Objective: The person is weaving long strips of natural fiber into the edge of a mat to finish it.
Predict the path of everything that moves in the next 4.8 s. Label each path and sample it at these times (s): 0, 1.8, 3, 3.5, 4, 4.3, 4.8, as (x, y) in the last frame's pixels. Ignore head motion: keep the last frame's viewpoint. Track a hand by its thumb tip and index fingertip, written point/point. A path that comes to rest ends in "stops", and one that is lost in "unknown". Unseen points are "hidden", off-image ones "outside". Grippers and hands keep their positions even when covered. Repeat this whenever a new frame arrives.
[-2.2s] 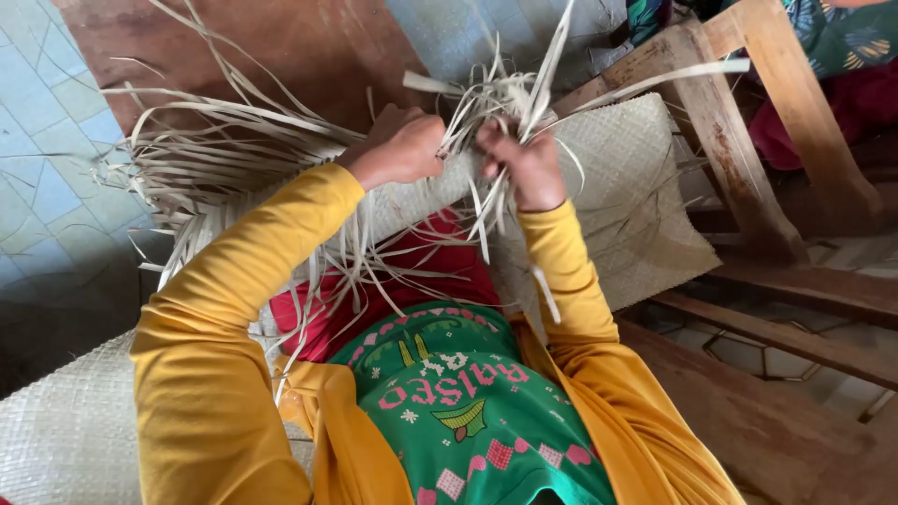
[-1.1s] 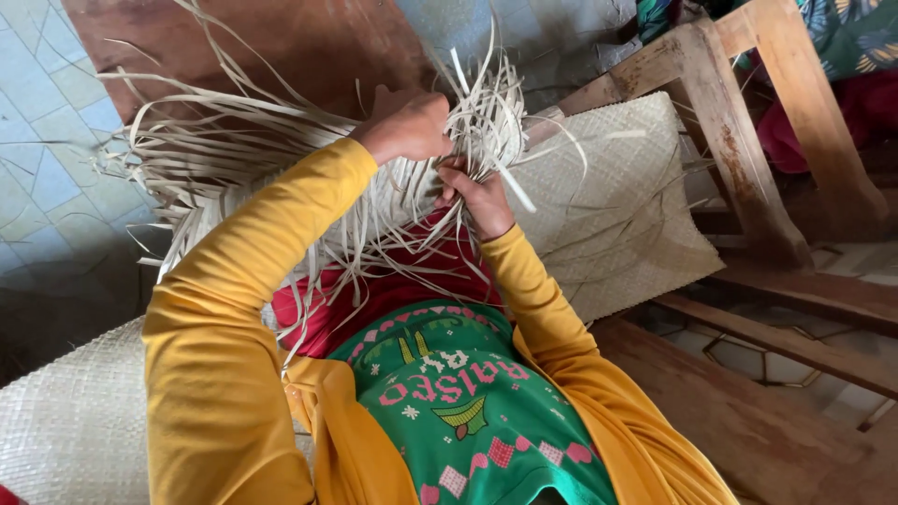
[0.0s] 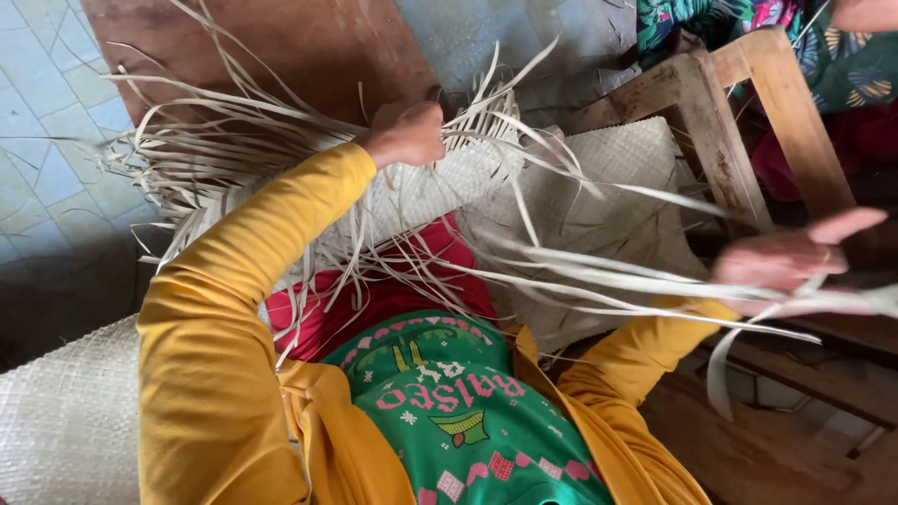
woven fiber mat with loose strips: (410, 194) (393, 195) (413, 206) (405, 203) (394, 217) (396, 200) (395, 192)
left hand: (424, 145)/(424, 149) outside (477, 136)/(467, 143) (436, 121)/(428, 127) (496, 85)/(543, 125) (547, 74)/(551, 52) (403, 102)/(391, 133)
right hand: (871, 292)/(857, 240) (446, 198)/(441, 183) (511, 148)/(497, 149) (452, 168)/(451, 161) (447, 167)/(448, 174) (447, 161)/(464, 168) (449, 165)/(448, 151)

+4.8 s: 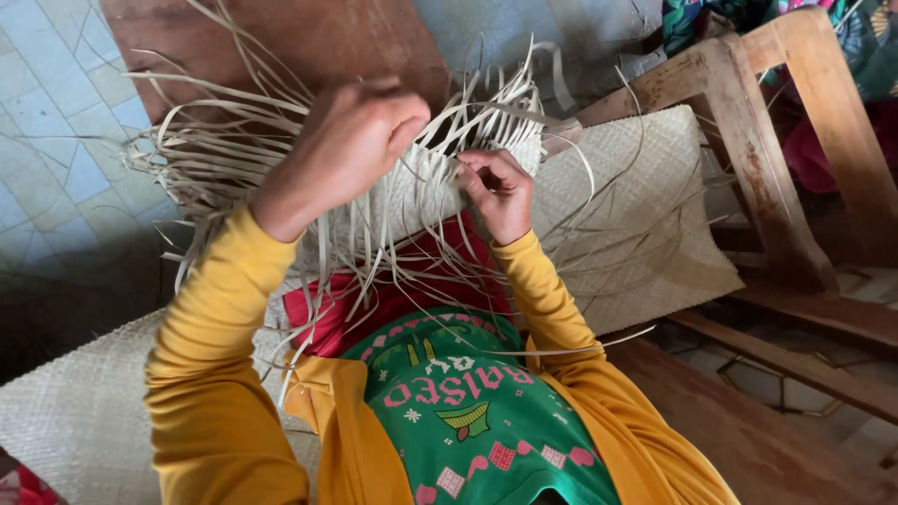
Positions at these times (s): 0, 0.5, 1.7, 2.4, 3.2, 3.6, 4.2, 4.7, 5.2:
woven fiber mat with loose strips: (407, 199) (421, 210) (417, 207) (413, 190) (393, 197) (387, 196) (381, 193) (375, 199) (380, 203)
left hand: (414, 111)/(403, 143) (441, 154)/(463, 144) (403, 159)/(406, 141) (392, 142)/(383, 154) (388, 123)/(386, 148) (383, 122)/(393, 141) (367, 122)/(369, 142) (373, 120)/(393, 144) (394, 129)/(391, 147)
right hand: (462, 169)/(461, 155) (451, 161)/(446, 157) (451, 154)/(452, 150) (448, 153)/(451, 155) (448, 152)/(451, 153) (419, 129)/(415, 111) (408, 119)/(410, 111) (399, 159)/(389, 153) (424, 164)/(415, 152)

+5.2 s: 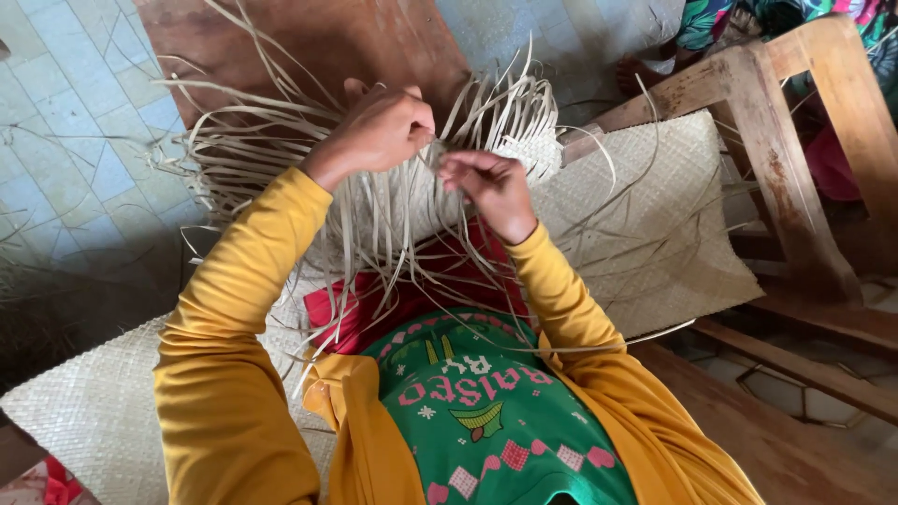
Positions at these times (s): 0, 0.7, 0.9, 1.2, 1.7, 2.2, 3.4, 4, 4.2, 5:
left hand: (423, 131)/(419, 148) (423, 145)/(424, 170) (420, 148)/(415, 175) (428, 142)/(419, 167) (438, 135)/(438, 152) (441, 138)/(427, 155) (442, 154)/(429, 170) (450, 144)/(421, 151) (461, 147)/(434, 161) (465, 154)/(436, 162)
right hand: (453, 165)/(444, 154) (453, 165)/(445, 170) (531, 107)/(527, 101) (460, 131)/(469, 153) (461, 145)/(457, 153) (467, 170)/(469, 161) (528, 135)/(523, 140) (474, 145)/(479, 159) (453, 172)/(455, 171) (464, 174)/(451, 180)

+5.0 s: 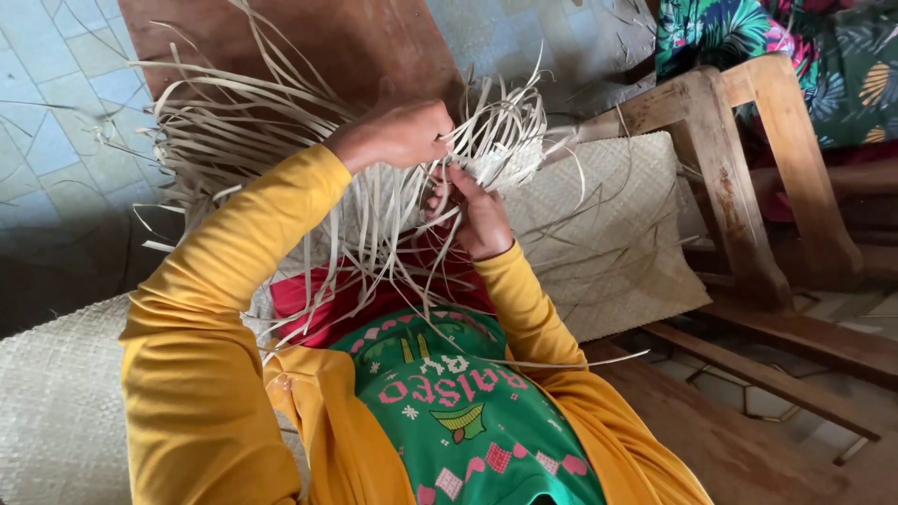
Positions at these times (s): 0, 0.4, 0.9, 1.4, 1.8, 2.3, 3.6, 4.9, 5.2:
left hand: (452, 146)/(424, 151) (453, 151)/(429, 152) (448, 142)/(422, 146) (461, 149)/(435, 149) (452, 143)/(436, 151) (458, 146)/(444, 152) (439, 141)/(448, 144) (460, 165)/(455, 163) (466, 160)/(447, 158)
right hand: (449, 166)/(436, 172) (468, 163)/(457, 169) (464, 142)/(462, 149) (447, 169)/(452, 171) (477, 169)/(471, 166) (453, 175)/(454, 180) (465, 178)/(474, 161) (521, 138)/(517, 138) (481, 156)/(484, 167)

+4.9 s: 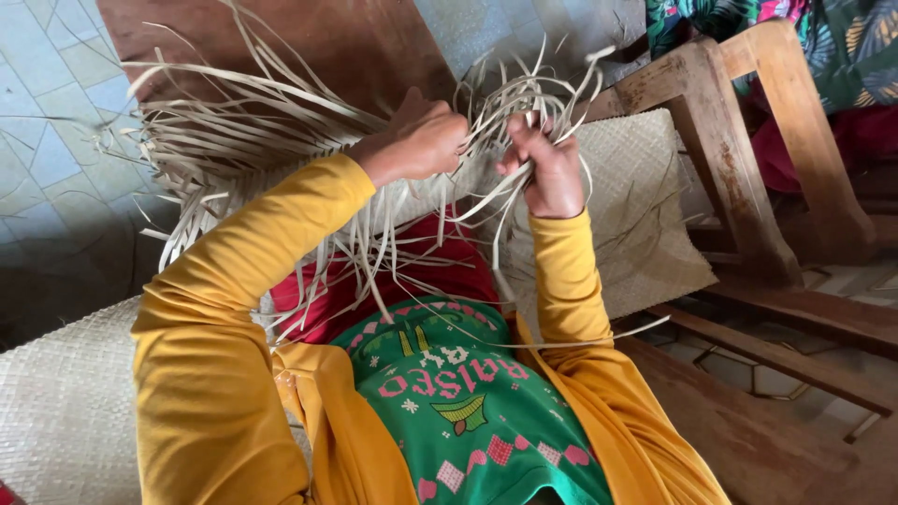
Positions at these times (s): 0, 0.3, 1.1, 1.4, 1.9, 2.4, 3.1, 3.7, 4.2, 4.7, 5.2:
woven fiber mat with loose strips: (403, 203) (401, 198) (405, 192) (404, 193) (407, 195) (409, 193) (409, 192) (408, 194) (404, 188) (422, 186) (409, 185)
left hand: (450, 157)/(444, 155) (456, 151)/(437, 150) (460, 144)/(446, 143) (458, 143)/(446, 142) (466, 148)/(445, 151) (459, 147)/(442, 143) (466, 150)/(447, 142) (459, 149)/(448, 141) (464, 143)/(441, 138) (445, 133)/(436, 132) (439, 129)/(435, 134)
right hand: (507, 125)/(504, 125) (470, 147)/(474, 157) (469, 166)/(473, 156) (470, 167)/(467, 170) (462, 174)/(460, 175) (485, 143)/(489, 151) (467, 146)/(472, 139) (477, 131)/(484, 128) (450, 177)/(454, 165) (778, 228)/(685, 164) (694, 235)/(699, 282)

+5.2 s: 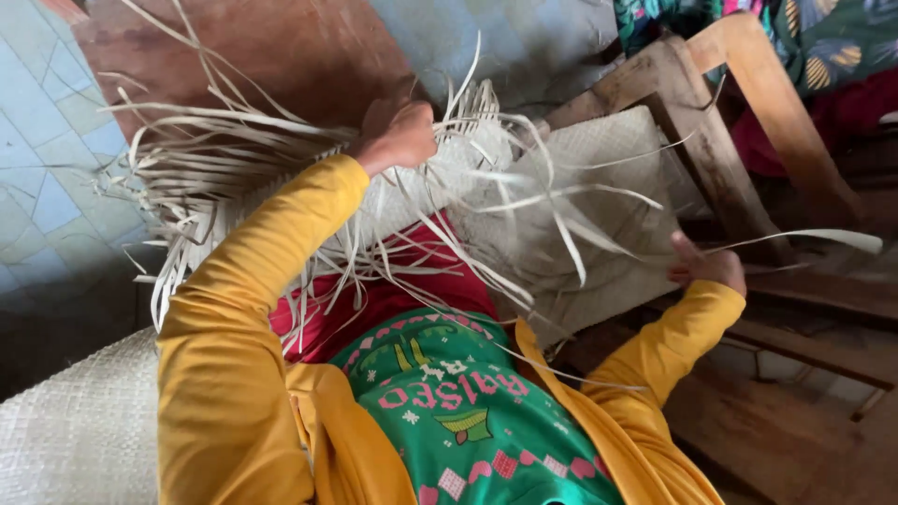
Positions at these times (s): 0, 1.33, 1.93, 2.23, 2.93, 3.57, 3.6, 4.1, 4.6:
woven fiber mat with loose strips: (397, 201) (364, 197) (374, 213) (371, 210) (378, 205) (390, 198) (390, 198) (407, 185) (402, 208)
left hand: (420, 143)/(417, 149) outside (385, 142)/(385, 141) (388, 150)/(386, 140) (427, 128)/(436, 122) (429, 122)/(427, 124) (430, 118)/(432, 123) (519, 28)/outside (420, 151)/(439, 118)
right hand: (684, 224)/(695, 271) (403, 224)/(427, 177) (424, 149)/(418, 135) (392, 187)/(405, 135) (427, 193)/(424, 178) (437, 191)/(442, 178) (445, 186)/(448, 175) (452, 163)/(453, 156) (434, 167)/(462, 132)

